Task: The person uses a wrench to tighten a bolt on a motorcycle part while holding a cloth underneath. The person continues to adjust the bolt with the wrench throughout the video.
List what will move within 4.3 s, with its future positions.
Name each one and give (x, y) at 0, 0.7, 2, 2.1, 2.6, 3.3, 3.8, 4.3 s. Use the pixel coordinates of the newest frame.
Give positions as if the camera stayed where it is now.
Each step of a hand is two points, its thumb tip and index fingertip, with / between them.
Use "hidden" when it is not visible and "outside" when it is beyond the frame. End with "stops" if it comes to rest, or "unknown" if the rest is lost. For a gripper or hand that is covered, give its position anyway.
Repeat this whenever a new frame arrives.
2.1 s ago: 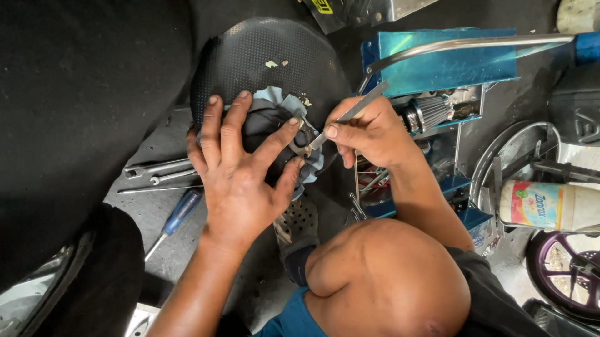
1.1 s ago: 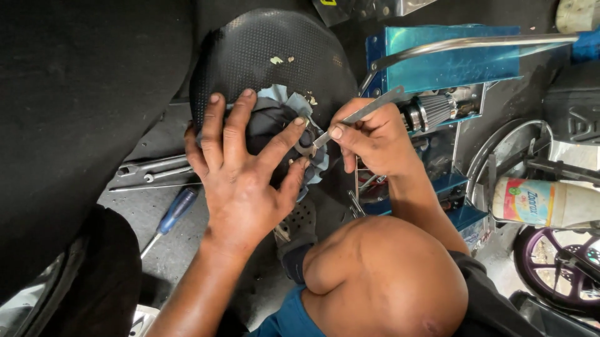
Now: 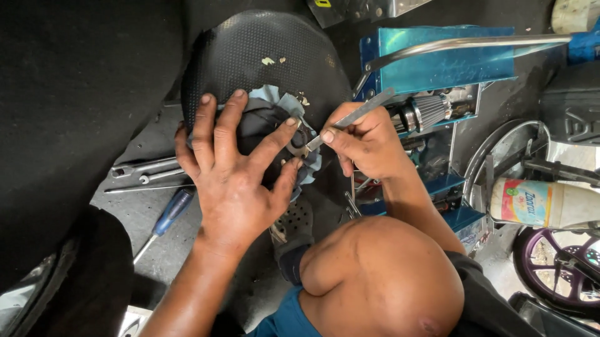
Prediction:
flat steel hacksaw blade: (349, 119) (350, 115) (352, 119) (350, 119) (342, 106) (354, 126) (353, 128) (350, 115)

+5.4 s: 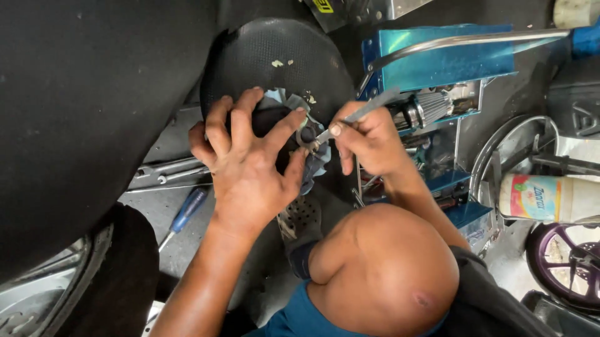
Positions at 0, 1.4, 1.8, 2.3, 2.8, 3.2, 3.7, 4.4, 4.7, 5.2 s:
flat steel hacksaw blade: (356, 115) (366, 115) (371, 119) (369, 117) (380, 109) (334, 92) (312, 88) (305, 95) (304, 93) (323, 94)
metal motorcycle part wrapped in gray-blue cloth: (286, 137) (290, 149) (289, 150) (290, 150) (280, 147) (276, 149) (275, 144) (272, 136) stops
left hand: (304, 147)/(301, 113) (320, 145)/(285, 133) (310, 150)/(308, 130) (329, 145)/(323, 137) (311, 187)/(313, 158) (309, 187)/(306, 158) (308, 184)/(304, 163) (297, 158)/(298, 158) (297, 157)/(298, 158) (297, 163)/(299, 160)
right hand: (331, 128)/(333, 139) (348, 118)/(343, 140) (357, 115)/(335, 103) (354, 116)/(336, 102) (351, 121)/(342, 119) (316, 125)/(310, 124) (312, 120)/(304, 128) (306, 117)/(298, 129) (306, 119)/(299, 127) (313, 124)/(310, 131)

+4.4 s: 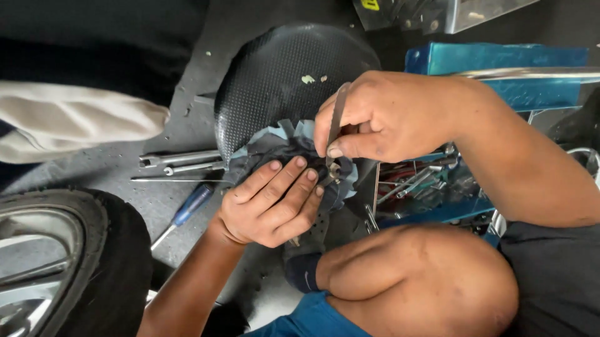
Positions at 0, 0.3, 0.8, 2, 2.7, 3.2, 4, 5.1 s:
flat steel hacksaw blade: (337, 122) (336, 117) (357, 122) (354, 111) (377, 128) (376, 117) (333, 120) (368, 121)
left hand: (317, 193)/(318, 192) (317, 192)/(318, 193) (316, 200)/(318, 195) (317, 190)/(323, 187) (331, 214)/(325, 190) (330, 216)/(326, 188) (320, 186)/(324, 186) (323, 184)/(324, 187)
right hand: (334, 147)/(322, 158) (333, 147)/(324, 154) (340, 154)/(336, 160) (340, 143)/(337, 150) (348, 153)/(346, 160) (354, 149)/(350, 146) (334, 153)/(331, 154) (344, 152)/(347, 153)

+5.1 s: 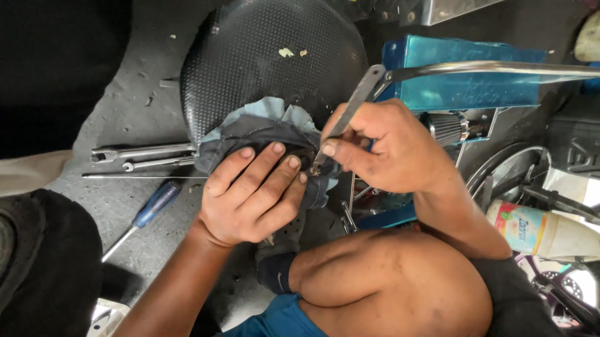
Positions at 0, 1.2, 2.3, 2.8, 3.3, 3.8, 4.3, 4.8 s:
flat steel hacksaw blade: (348, 112) (342, 109) (355, 127) (359, 145) (361, 118) (345, 107) (340, 110) (368, 142)
metal motorcycle part wrapped in gray-blue cloth: (267, 150) (267, 151) (258, 161) (260, 161) (259, 157) stops
left hand: (301, 179)/(303, 183) (300, 182)/(303, 182) (287, 196)/(299, 185) (285, 197)/(297, 190) (285, 197)/(310, 183) (287, 197)/(309, 180) (292, 185)/(310, 176) (296, 194)/(311, 182)
right hand: (323, 146)/(327, 146) (320, 146)/(322, 148) (325, 151)/(329, 158) (331, 163)/(328, 166) (333, 140)/(334, 140) (324, 144)/(318, 140) (320, 150)/(320, 148) (334, 155)/(334, 157)

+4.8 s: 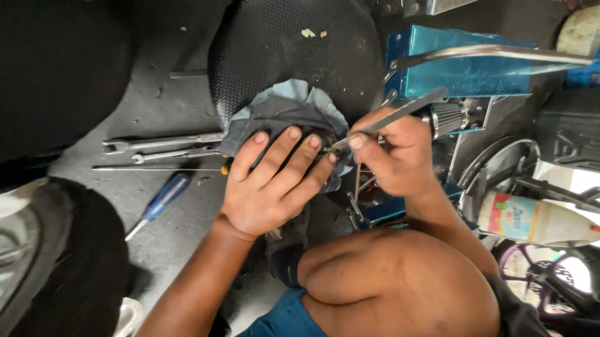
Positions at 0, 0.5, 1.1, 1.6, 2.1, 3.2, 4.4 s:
flat steel hacksaw blade: (386, 120) (415, 91) (398, 126) (361, 142) (351, 139) (342, 131) (353, 124)
metal motorcycle part wrapped in gray-blue cloth: (286, 134) (295, 137) (289, 143) (285, 149) (282, 146) stops
left hand: (319, 171)/(332, 159) (332, 166)/(340, 141) (340, 185)/(340, 147) (331, 188)/(337, 150) (323, 184)/(331, 150) (323, 185)/(332, 148) (320, 177)/(330, 140)
right hand: (354, 133)/(352, 137) (404, 103)/(396, 78) (395, 142)/(398, 95) (362, 143)/(356, 122) (351, 145)/(339, 128) (340, 129)/(334, 113) (342, 123)/(334, 109)

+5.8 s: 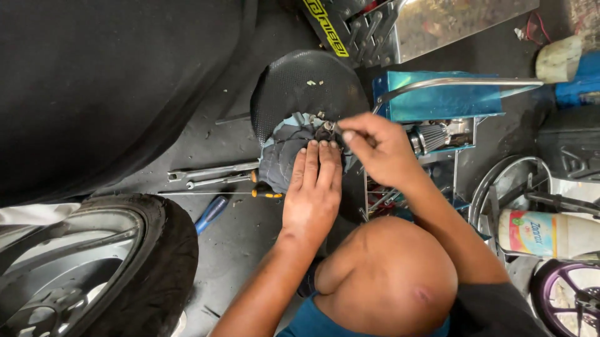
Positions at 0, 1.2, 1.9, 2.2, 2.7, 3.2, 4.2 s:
flat steel hacksaw blade: (349, 134) (348, 140) (343, 136) (340, 133) (344, 137) (337, 138) (336, 135)
right hand: (347, 130)/(337, 119) (342, 135)/(336, 126) (336, 134)/(328, 128) (336, 128)/(331, 122) (338, 135)/(334, 131) (329, 135)/(327, 136) (334, 132)/(327, 127)

